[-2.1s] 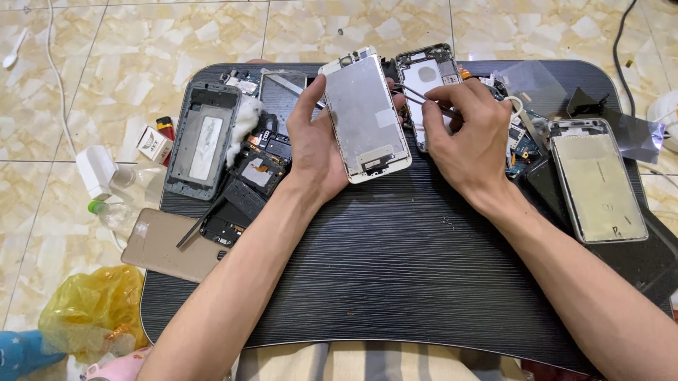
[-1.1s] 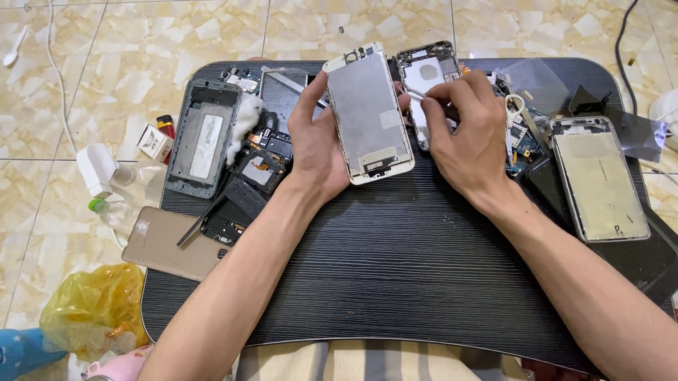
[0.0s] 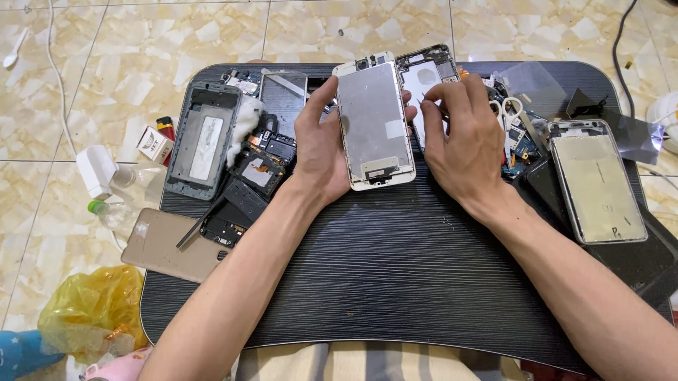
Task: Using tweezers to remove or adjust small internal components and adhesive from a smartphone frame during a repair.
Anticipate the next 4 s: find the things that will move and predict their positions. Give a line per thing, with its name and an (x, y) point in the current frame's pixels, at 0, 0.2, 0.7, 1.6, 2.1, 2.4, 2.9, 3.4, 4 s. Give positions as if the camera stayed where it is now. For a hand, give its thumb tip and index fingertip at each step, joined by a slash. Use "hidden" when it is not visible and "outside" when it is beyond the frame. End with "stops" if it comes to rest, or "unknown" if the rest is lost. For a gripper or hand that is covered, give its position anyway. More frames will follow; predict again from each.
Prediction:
white-framed phone screen assembly: (374, 122) (374, 123) (378, 124) (368, 117) (368, 122) (375, 127) (384, 138) stops
curved metal tweezers: (444, 117) (442, 120) (443, 121) (441, 115) (442, 122) (440, 119) (441, 111) (442, 115) (434, 104)
left hand: (331, 81)/(396, 84) (334, 82)/(394, 85) (337, 81)/(405, 89) (320, 78)/(383, 70) (325, 80)/(386, 77) (392, 101)/(390, 99) (392, 127)/(378, 87) (380, 132)/(376, 99) (394, 117)/(388, 88)
right hand: (429, 101)/(432, 100) (429, 106)/(435, 105) (418, 100)/(427, 104) (420, 104)/(428, 99) (429, 116)/(429, 82) (436, 118)/(423, 110) (427, 101)/(430, 84) (425, 103)/(430, 100) (428, 97)/(423, 95)

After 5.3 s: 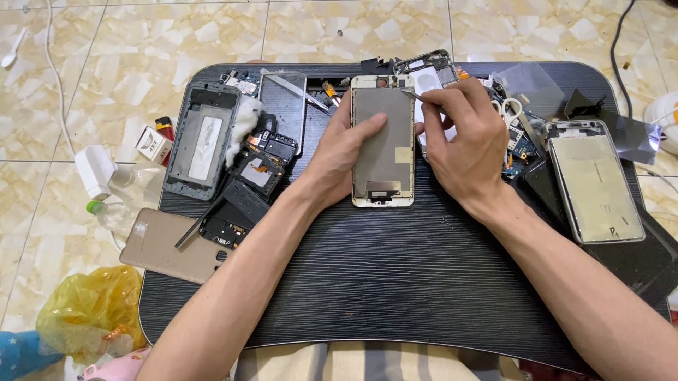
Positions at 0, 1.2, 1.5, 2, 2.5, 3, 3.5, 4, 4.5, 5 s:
left hand: (391, 116)/(381, 85) (393, 116)/(386, 85) (400, 115)/(395, 89) (397, 114)/(392, 90) (391, 115)/(386, 90) (392, 116)/(385, 88) (398, 116)/(391, 85) (399, 116)/(393, 86) (396, 117)/(392, 88) (392, 117)/(384, 85)

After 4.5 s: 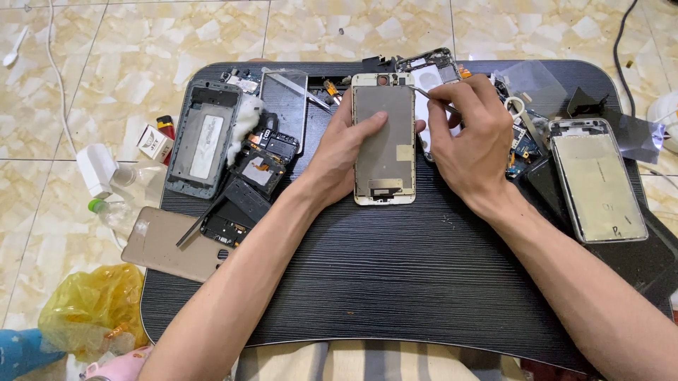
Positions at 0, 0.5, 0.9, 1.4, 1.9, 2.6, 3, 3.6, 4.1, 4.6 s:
left hand: (398, 116)/(394, 86) (394, 116)/(386, 84) (402, 117)/(394, 85) (402, 117)/(392, 83) (400, 117)/(392, 83) (398, 118)/(390, 84) (399, 116)/(384, 80) (402, 116)/(367, 82) (396, 118)/(366, 87) (394, 118)/(388, 86)

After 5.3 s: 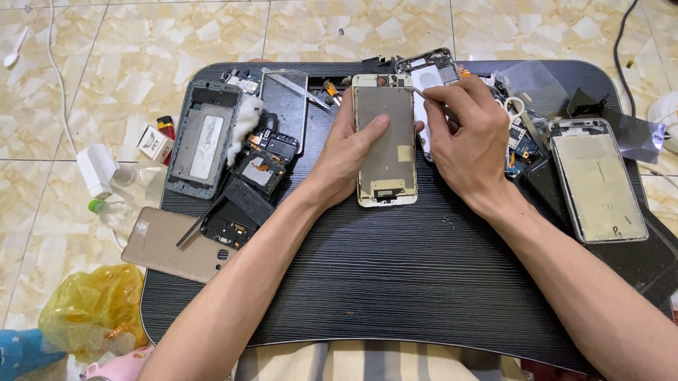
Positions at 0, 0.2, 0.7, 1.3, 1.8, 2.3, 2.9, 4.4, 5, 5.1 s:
left hand: (397, 119)/(385, 83) (394, 119)/(383, 84) (396, 120)/(383, 83) (399, 117)/(371, 82) (399, 116)/(375, 81) (398, 117)/(374, 80) (400, 116)/(381, 80) (395, 117)/(384, 83) (397, 118)/(374, 85) (399, 119)/(378, 81)

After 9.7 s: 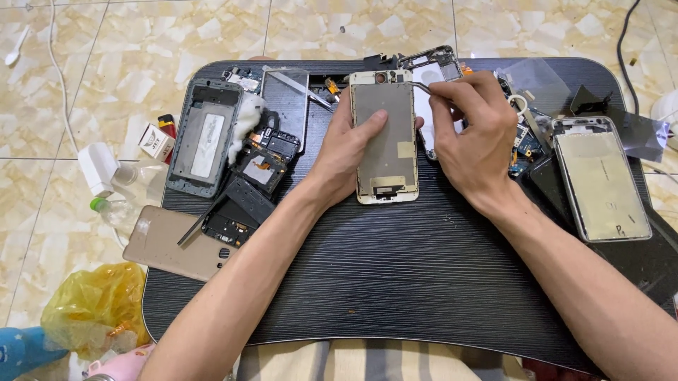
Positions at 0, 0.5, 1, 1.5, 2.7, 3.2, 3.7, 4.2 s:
right hand: (435, 96)/(431, 89) (435, 97)/(429, 91) (431, 102)/(422, 93) (431, 99)/(423, 92) (430, 96)/(419, 94) (425, 99)/(416, 97) (426, 98)/(416, 97) (433, 97)/(416, 90)

